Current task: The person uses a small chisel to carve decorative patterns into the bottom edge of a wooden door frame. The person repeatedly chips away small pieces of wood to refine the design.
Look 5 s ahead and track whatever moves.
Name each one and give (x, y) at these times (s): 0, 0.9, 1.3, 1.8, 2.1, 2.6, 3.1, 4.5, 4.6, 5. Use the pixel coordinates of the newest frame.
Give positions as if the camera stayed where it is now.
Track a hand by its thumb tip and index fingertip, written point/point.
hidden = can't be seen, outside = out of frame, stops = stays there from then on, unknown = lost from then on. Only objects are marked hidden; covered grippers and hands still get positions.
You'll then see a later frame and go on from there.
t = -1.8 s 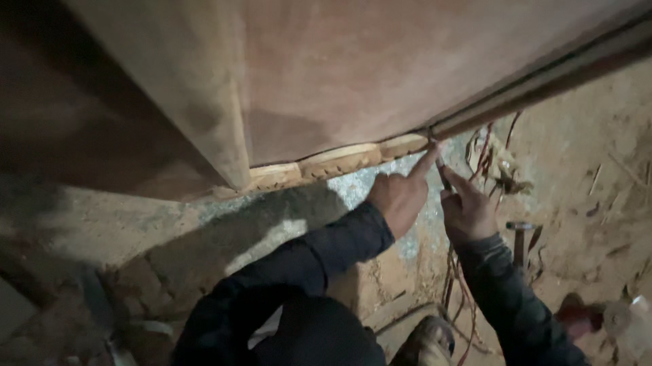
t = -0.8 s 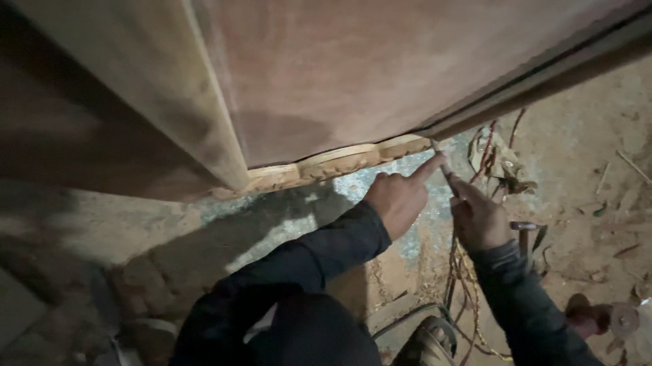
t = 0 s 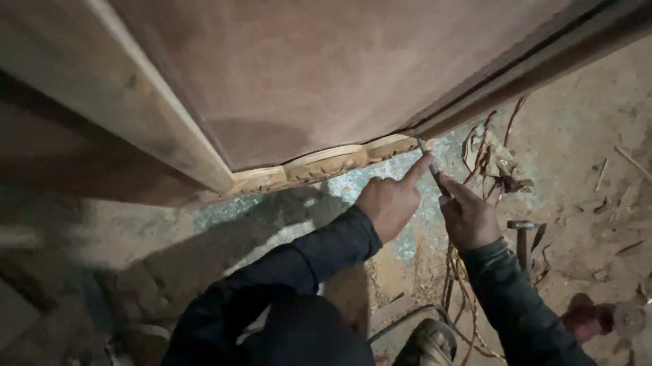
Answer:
small metal chisel: (433, 169) (432, 158) (430, 165) (437, 171) (439, 170) (437, 162) (432, 177) (434, 174) (427, 181) (429, 178)
left hand: (397, 201)/(396, 197) (397, 196)/(400, 185) (396, 207)/(402, 200) (396, 210)/(401, 204) stops
right hand: (446, 195)/(447, 174) (441, 198)/(442, 175) (439, 200)/(440, 178) (444, 193)/(445, 172) (445, 195)/(447, 174) (441, 195)/(444, 175) (441, 200)/(442, 177) (432, 198)/(437, 175) (433, 200)/(438, 178) (436, 202)/(441, 179)

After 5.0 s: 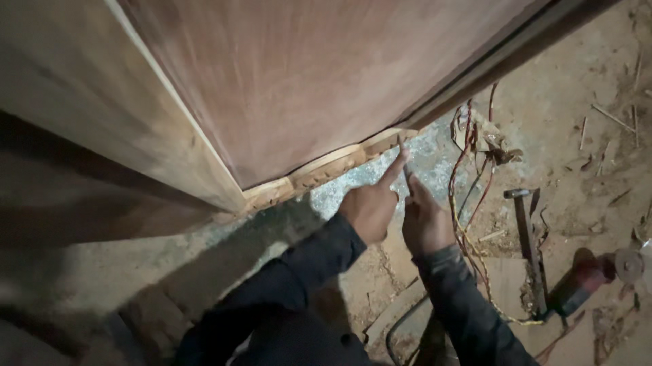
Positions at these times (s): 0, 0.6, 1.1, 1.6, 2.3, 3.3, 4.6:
small metal chisel: (406, 170) (409, 165) (404, 171) (407, 158) (410, 166) (426, 163) (413, 142)
left hand: (380, 207)/(384, 201) (380, 212)/(382, 204) (379, 208)/(383, 197) (382, 208)/(384, 202) (383, 206)/(387, 199) (393, 203)/(396, 202) (403, 211)/(408, 191)
right hand: (416, 191)/(417, 168) (413, 191)/(413, 169) (411, 194)/(412, 172) (410, 195)/(412, 174) (414, 192)/(417, 174) (435, 186)/(435, 166) (433, 182)/(425, 150)

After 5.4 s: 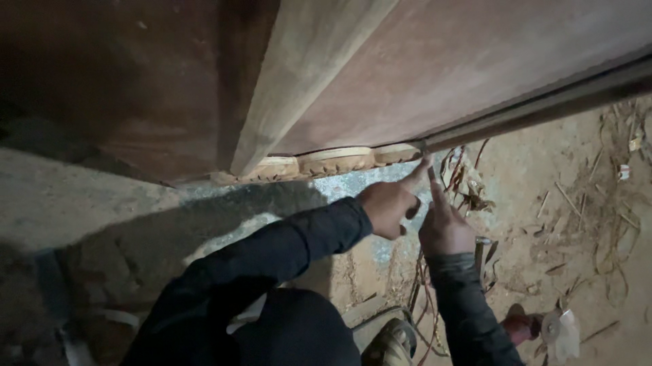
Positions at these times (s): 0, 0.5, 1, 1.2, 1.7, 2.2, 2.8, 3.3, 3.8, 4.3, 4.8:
left hand: (393, 231)/(396, 218) (400, 234)/(401, 222) (407, 234)/(409, 220) (406, 237)/(406, 222) (405, 236)/(405, 220) (398, 218)/(401, 213) (395, 216)/(402, 207) (395, 205)/(397, 204) (389, 201)/(409, 188) (395, 205)/(405, 193) (391, 203)/(398, 196)

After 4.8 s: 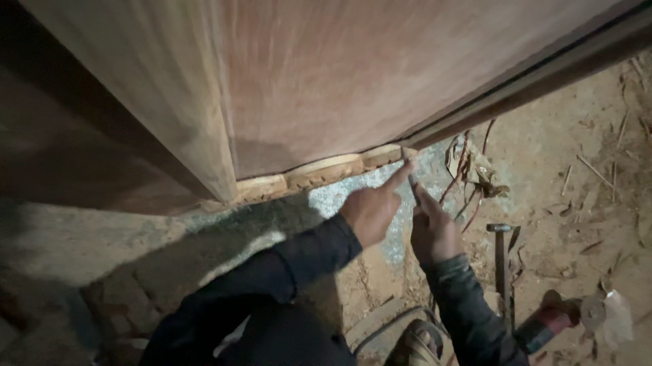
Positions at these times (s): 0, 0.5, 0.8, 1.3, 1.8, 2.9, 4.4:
small metal chisel: (412, 180) (409, 177) (430, 170) (435, 163) (437, 160) (455, 167) (455, 160)
left hand: (379, 212)/(386, 204) (381, 214)/(392, 197) (387, 218)/(405, 194) (392, 231)/(422, 207) (405, 231)/(413, 215) (423, 241)/(448, 212) (425, 255)/(429, 234)
right hand: (419, 202)/(419, 180) (416, 204)/(417, 182) (445, 210)/(442, 185) (467, 199)/(455, 168) (481, 188)/(457, 155) (493, 195)/(481, 162) (487, 195)/(457, 155)

